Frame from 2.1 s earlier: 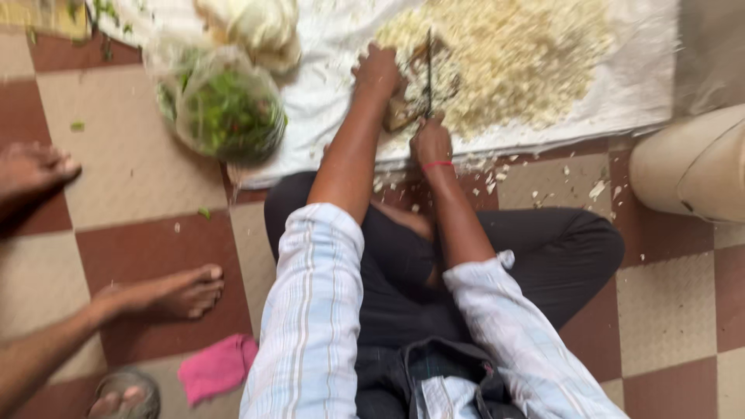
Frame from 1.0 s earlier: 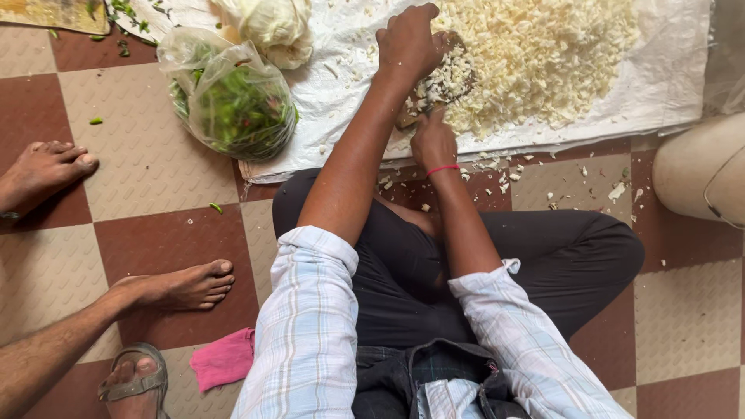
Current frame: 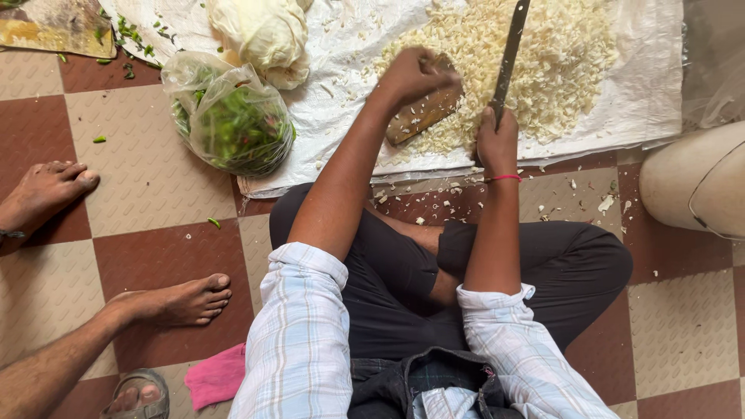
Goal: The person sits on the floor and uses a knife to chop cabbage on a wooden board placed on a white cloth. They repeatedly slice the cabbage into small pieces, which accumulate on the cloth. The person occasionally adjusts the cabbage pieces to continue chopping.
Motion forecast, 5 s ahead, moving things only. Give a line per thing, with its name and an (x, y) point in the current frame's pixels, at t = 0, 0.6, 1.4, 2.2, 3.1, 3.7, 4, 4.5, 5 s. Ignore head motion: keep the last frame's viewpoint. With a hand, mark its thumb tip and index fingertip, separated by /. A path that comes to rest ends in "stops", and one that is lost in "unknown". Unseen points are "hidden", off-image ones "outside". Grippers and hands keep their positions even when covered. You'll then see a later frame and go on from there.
long black knife: (510, 58) (449, 71) (510, 62) (501, 73) (485, 60) (484, 62) (482, 62) (480, 62) (454, 69)
small pale cabbage chunk: hidden outside hidden hidden (422, 76) (425, 72) (423, 73) (404, 98) (409, 94)
left hand: (455, 78)/(431, 58) (450, 52)/(451, 53) outside/(308, 3) unknown
right hand: (487, 102)/(484, 110) (458, 119)/(454, 133) (484, 112)/(496, 115) (463, 119)/(469, 121) (449, 109)/(459, 109) (449, 110)/(458, 112) (448, 110)/(457, 110) (448, 109)/(457, 110) (447, 120)/(453, 119)

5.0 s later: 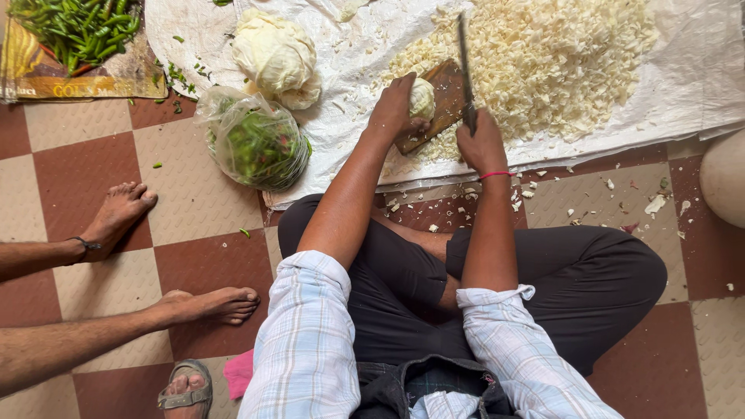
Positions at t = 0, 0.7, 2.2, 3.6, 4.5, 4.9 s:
long black knife: (466, 70) (446, 86) (441, 122) (437, 87) (436, 126) (444, 122)
small pale cabbage chunk: (418, 100) (424, 103) (428, 107) (432, 102) (436, 101) (440, 101)
left hand: (424, 127)/(415, 65) (430, 126)/(418, 76) (439, 104)/(448, 100) (421, 100)/(418, 89) (421, 102)/(449, 66) (439, 100)/(454, 94)
right hand: (462, 122)/(469, 121) (450, 127)/(464, 138) (439, 143)/(456, 136) (442, 129)/(459, 133) (437, 143)/(454, 130) (439, 138)/(457, 134)

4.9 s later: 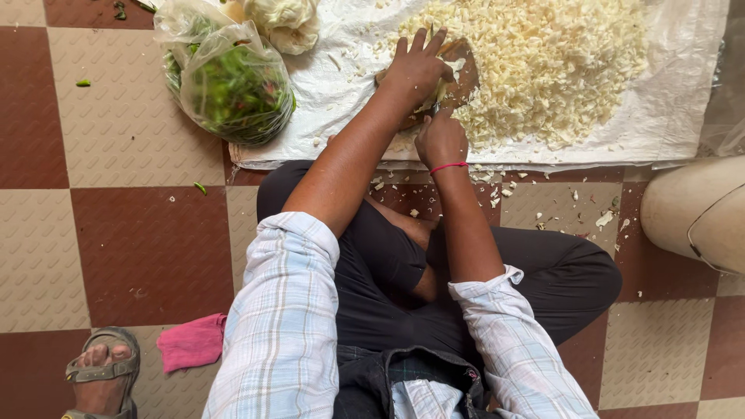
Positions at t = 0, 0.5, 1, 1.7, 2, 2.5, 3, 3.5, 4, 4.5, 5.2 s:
long black knife: (436, 102) (446, 55) (441, 61) (431, 59) (434, 67) (437, 62) (436, 57) (436, 52) (434, 53) (431, 60) (425, 86)
left hand: (438, 79)/(453, 76) (420, 92)/(417, 35) (421, 70)/(418, 61) (423, 75)/(422, 53) (423, 63)/(422, 57) (422, 71)/(420, 53) (420, 86)/(417, 58) (423, 80)/(418, 56) (421, 71)/(419, 55) stops
right hand: (429, 119)/(446, 118) (439, 106)/(449, 115) (435, 106)/(448, 112) (420, 116)/(442, 100) (423, 120)/(445, 105) (433, 105)/(445, 110) (432, 107)/(446, 112) (435, 107)/(450, 103) (427, 105)/(442, 101) (416, 111)/(435, 104) (416, 120)/(443, 104)

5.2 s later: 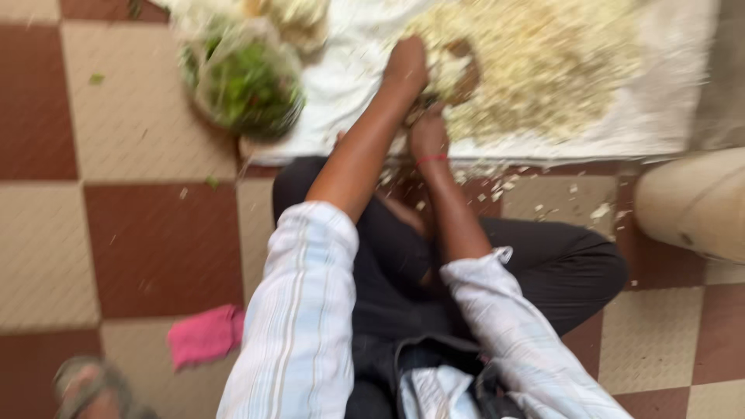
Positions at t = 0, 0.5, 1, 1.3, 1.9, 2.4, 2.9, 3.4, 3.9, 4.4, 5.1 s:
long black knife: (428, 84) (439, 56) (432, 58) (427, 73) (431, 71) (431, 121) (439, 61) (434, 58) (428, 84) (423, 113) (511, 53)
left hand: (424, 65)/(422, 53) (418, 70)/(414, 55) (419, 65)/(419, 53) (420, 56)/(419, 51) (421, 63)/(418, 52) (419, 63)/(419, 52) (425, 66)/(423, 58) (429, 69)/(423, 62) (421, 41)/(424, 43) (417, 51)/(422, 51) (457, 100)/(411, 76)
right hand: (420, 116)/(446, 101) (433, 107)/(441, 114) (417, 109)/(442, 102) (413, 104)/(432, 101) (415, 133)/(442, 112) (423, 175)/(443, 167) (429, 110)/(442, 113) (424, 107)/(441, 103) (409, 121)/(431, 118) (412, 142)/(436, 132) (490, 102)/(486, 111)

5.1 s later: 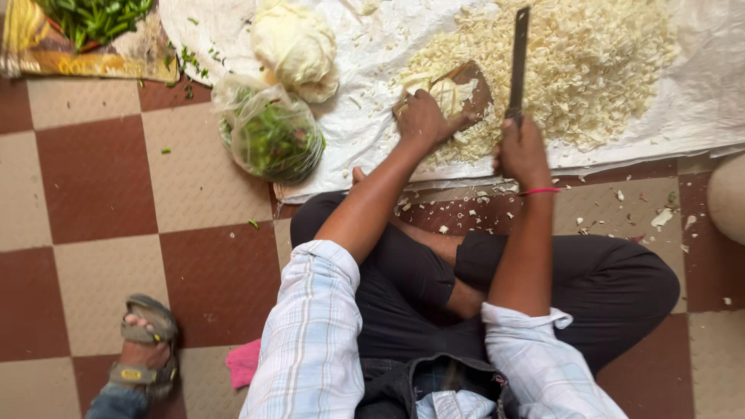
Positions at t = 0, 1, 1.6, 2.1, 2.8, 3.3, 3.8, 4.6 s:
long black knife: (518, 68) (468, 82) (468, 80) (451, 72) (450, 76) (438, 93) (452, 68) (405, 85)
small pale cabbage chunk: (440, 98) (432, 102) (445, 111) (440, 112) (423, 113) (378, 95) (354, 88) (373, 54)
left hand: (472, 121)/(425, 105) (435, 122)/(412, 83) (440, 127)/(438, 84) (440, 130)/(440, 77) (415, 133)/(417, 101) (374, 115)/(378, 70) (356, 102)/(351, 68) (372, 76)/(367, 32)
right hand: (504, 119)/(503, 128) (465, 129)/(474, 130) (459, 129)/(473, 127) (447, 129)/(460, 114) (426, 145)/(438, 120) (440, 135)/(451, 130) (436, 109)/(448, 102) (395, 110)/(404, 109)

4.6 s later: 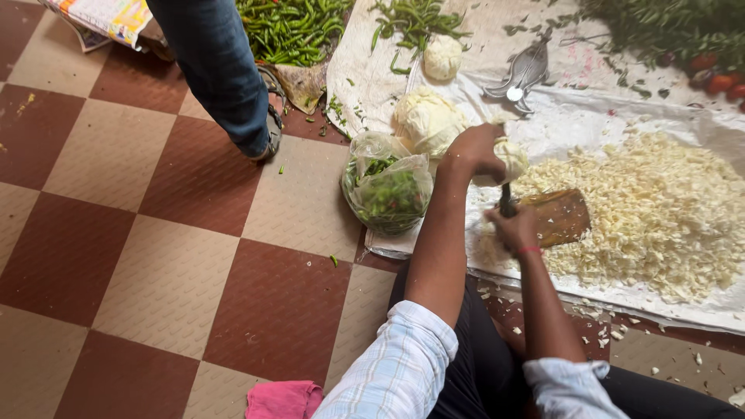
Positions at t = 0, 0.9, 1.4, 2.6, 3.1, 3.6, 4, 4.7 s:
long black knife: (506, 192) (545, 190) (564, 194) (607, 200) (611, 220) (575, 229) (547, 209) (567, 229)
small pale cabbage chunk: (502, 161) (512, 193) (546, 180) (522, 200) (534, 220) (538, 221) stops
left hand: (497, 177)/(501, 143) (507, 205)/(510, 190) (546, 196)/(552, 168) (520, 213)/(523, 182) (523, 236)/(535, 198) (530, 218)/(539, 196) (537, 218)/(541, 195) (530, 237)/(535, 197)
right hand: (491, 209)/(496, 211) (512, 218)/(513, 210) (518, 210)/(523, 200) (553, 229)/(556, 228) (590, 270)/(595, 265) (560, 261)/(564, 265) (535, 247)/(548, 249) (556, 253)/(574, 255)

